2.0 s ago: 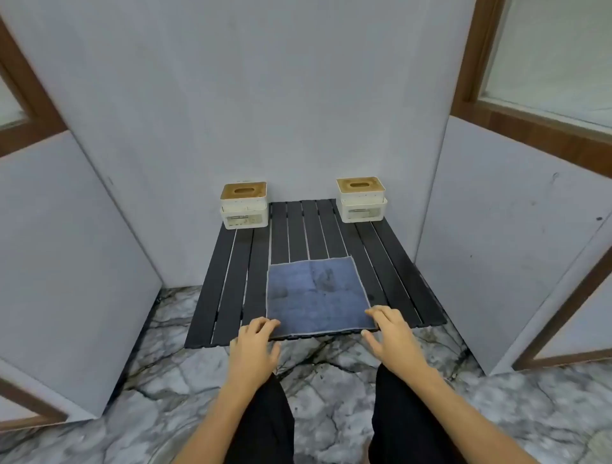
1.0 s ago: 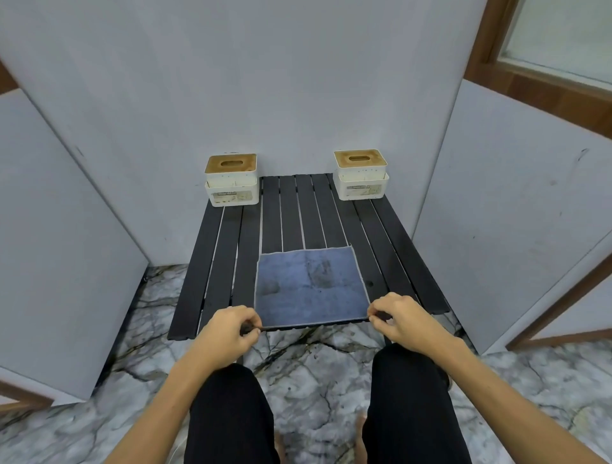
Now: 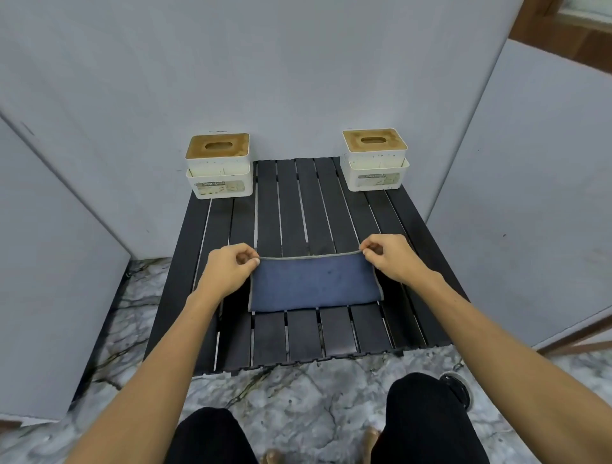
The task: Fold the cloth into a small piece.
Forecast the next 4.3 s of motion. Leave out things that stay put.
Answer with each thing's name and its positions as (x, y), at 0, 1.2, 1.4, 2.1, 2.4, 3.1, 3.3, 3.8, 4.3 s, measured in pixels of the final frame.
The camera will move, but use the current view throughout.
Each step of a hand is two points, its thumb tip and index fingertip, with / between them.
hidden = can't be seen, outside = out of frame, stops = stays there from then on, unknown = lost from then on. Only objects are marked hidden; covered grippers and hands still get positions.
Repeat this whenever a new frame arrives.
blue cloth: (315, 282) (316, 280) (315, 283) (326, 348) (335, 357) (331, 314) (332, 312) (330, 309) (320, 323)
left hand: (254, 260)/(257, 261) (254, 266)/(252, 264) (249, 278)/(254, 273) (270, 417)/(295, 390) (298, 405)/(310, 399) (309, 278)/(305, 286) (308, 276)/(303, 290) (324, 306)/(323, 287) (307, 326)/(298, 307)
right hand: (368, 253)/(362, 254) (257, 316)/(262, 310) (264, 325)/(266, 323) (351, 416)/(343, 406) (374, 410)/(364, 405) (364, 285)/(361, 291) (362, 287)/(365, 293) (335, 311)/(336, 291) (330, 331)/(336, 295)

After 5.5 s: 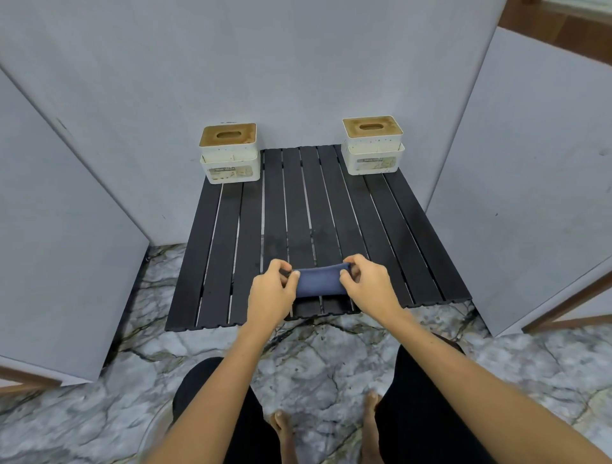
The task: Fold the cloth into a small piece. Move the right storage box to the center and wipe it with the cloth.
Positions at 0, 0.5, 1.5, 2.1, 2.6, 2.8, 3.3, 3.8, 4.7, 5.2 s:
white storage box with wooden lid: (372, 144) (372, 144) (372, 144) (372, 144) (373, 143) (372, 145) (358, 163) (321, 203) (316, 226) (316, 226)
left hand: (293, 270)/(289, 269) (310, 284)/(307, 264) (340, 216)/(330, 199) (363, 160)/(341, 139) (364, 156)/(352, 142) (363, 159)/(351, 144) (344, 183)/(331, 163) (304, 228)/(292, 203) (301, 266)/(268, 241) (302, 284)/(293, 284)
right hand: (345, 270)/(344, 267) (326, 287)/(328, 267) (363, 226)/(378, 198) (388, 152)/(412, 133) (380, 154)/(392, 143) (380, 157)/(393, 145) (365, 179)/(385, 158) (333, 226)/(352, 199) (340, 255)/(366, 228) (337, 283)/(346, 279)

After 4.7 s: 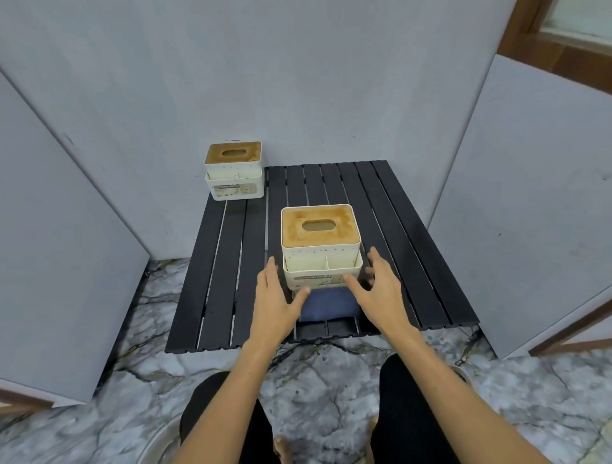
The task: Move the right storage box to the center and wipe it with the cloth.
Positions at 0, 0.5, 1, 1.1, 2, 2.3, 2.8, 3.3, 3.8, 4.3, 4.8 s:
blue cloth: (328, 304) (328, 305) (332, 313) (329, 313) (362, 264) (358, 233) (346, 232) (342, 211) (340, 209) (344, 227) (341, 208)
left hand: (306, 286)/(273, 260) (307, 305)/(297, 305) (310, 315)/(308, 306) (315, 317)/(309, 301) (331, 233)/(313, 203) (335, 240)/(309, 206) (336, 237)/(305, 201) (336, 236)/(302, 201) (338, 238)/(304, 201) (339, 240)/(304, 203) (337, 243)/(302, 204)
right hand: (345, 276)/(371, 249) (342, 305)/(352, 301) (343, 319)/(343, 296) (338, 320)/(339, 293) (366, 250)/(361, 242) (362, 220)/(359, 216) (351, 243)/(351, 229) (342, 224)/(345, 207) (339, 223)/(344, 205) (346, 242)/(345, 221) (348, 215)/(341, 206)

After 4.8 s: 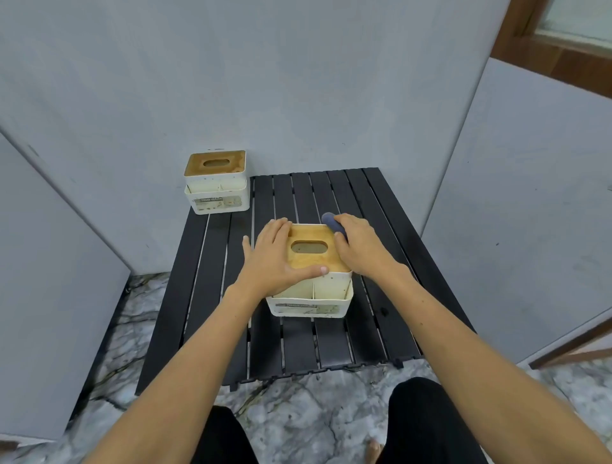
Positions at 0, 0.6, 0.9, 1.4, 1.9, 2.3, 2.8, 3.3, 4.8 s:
blue cloth: (332, 224) (355, 274) (349, 276) (334, 276) (335, 287) (323, 249) (328, 261) (334, 272) (336, 281)
white storage box with wooden lid: (310, 269) (306, 294) (307, 299) (309, 298) (307, 297) (308, 298) (306, 296) (306, 297) (307, 301)
left hand: (327, 266)/(289, 220) (335, 314)/(284, 249) (333, 325)/(283, 244) (336, 319)/(287, 245) (336, 319)/(287, 244) (335, 319)/(286, 244) (334, 319)/(286, 243) (336, 319)/(280, 245) (325, 323)/(278, 256)
right hand: (339, 232)/(332, 221) (363, 292)/(355, 271) (360, 295)/(347, 272) (337, 296)/(338, 264) (346, 305)/(339, 276) (329, 263)/(327, 239) (334, 278)/(331, 253) (346, 289)/(336, 264) (348, 311)/(342, 284)

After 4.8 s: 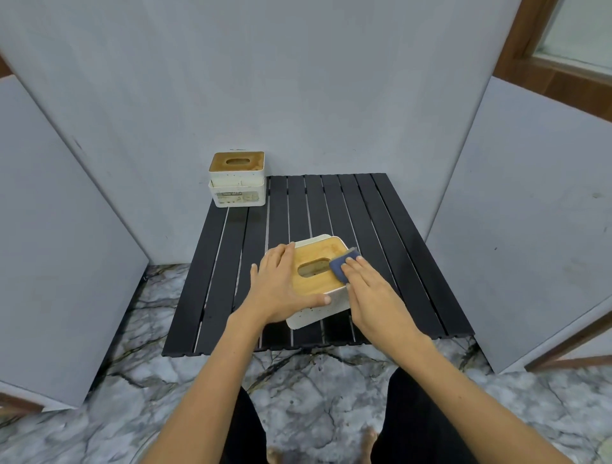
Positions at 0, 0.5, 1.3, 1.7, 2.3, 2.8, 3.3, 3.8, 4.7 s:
blue cloth: (342, 265) (338, 260) (340, 266) (329, 238) (342, 268) (338, 289) (327, 267) (324, 259) (315, 242)
left hand: (332, 298)/(292, 241) (322, 296)/(295, 238) (324, 293)/(293, 239) (322, 296)/(296, 242) (313, 299)/(284, 241) (326, 287)/(279, 252) (313, 307)/(289, 238) (329, 299)/(289, 241) (327, 297)/(290, 242)
right hand: (352, 292)/(348, 268) (346, 282)/(342, 255) (345, 286)/(341, 263) (332, 251)/(332, 231) (352, 286)/(344, 263) (350, 290)/(337, 276) (345, 289)/(331, 269) (332, 273)/(329, 250) (326, 255)/(317, 233)

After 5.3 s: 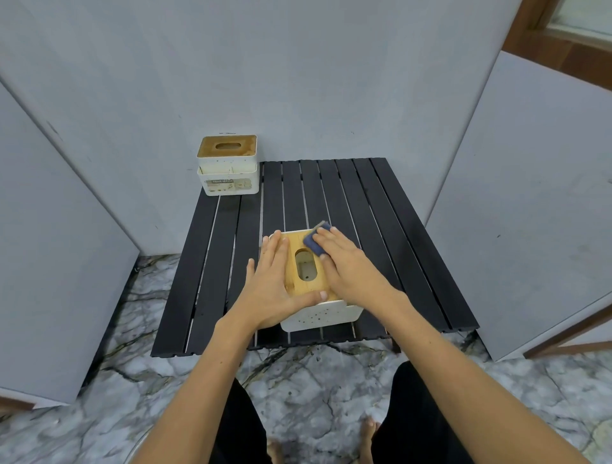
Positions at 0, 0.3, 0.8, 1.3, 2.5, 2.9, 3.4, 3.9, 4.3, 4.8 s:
blue cloth: (316, 239) (319, 238) (338, 279) (378, 320) (358, 287) (355, 292) (353, 293) (355, 284) (353, 284) (346, 297)
left hand: (326, 293)/(287, 235) (327, 290)/(286, 234) (310, 270)/(287, 229) (313, 261)/(303, 236) (331, 255)/(317, 226) (333, 255)/(316, 226) (331, 254)/(312, 224) (325, 257)/(309, 226) stops
right hand: (324, 253)/(317, 230) (336, 250)/(323, 234) (356, 290)/(337, 273) (390, 318)/(378, 297) (358, 302)/(367, 268) (357, 311)/(361, 275) (356, 311)/(360, 277) (359, 287)/(361, 267) (359, 290)/(363, 268) (347, 305)/(358, 281)

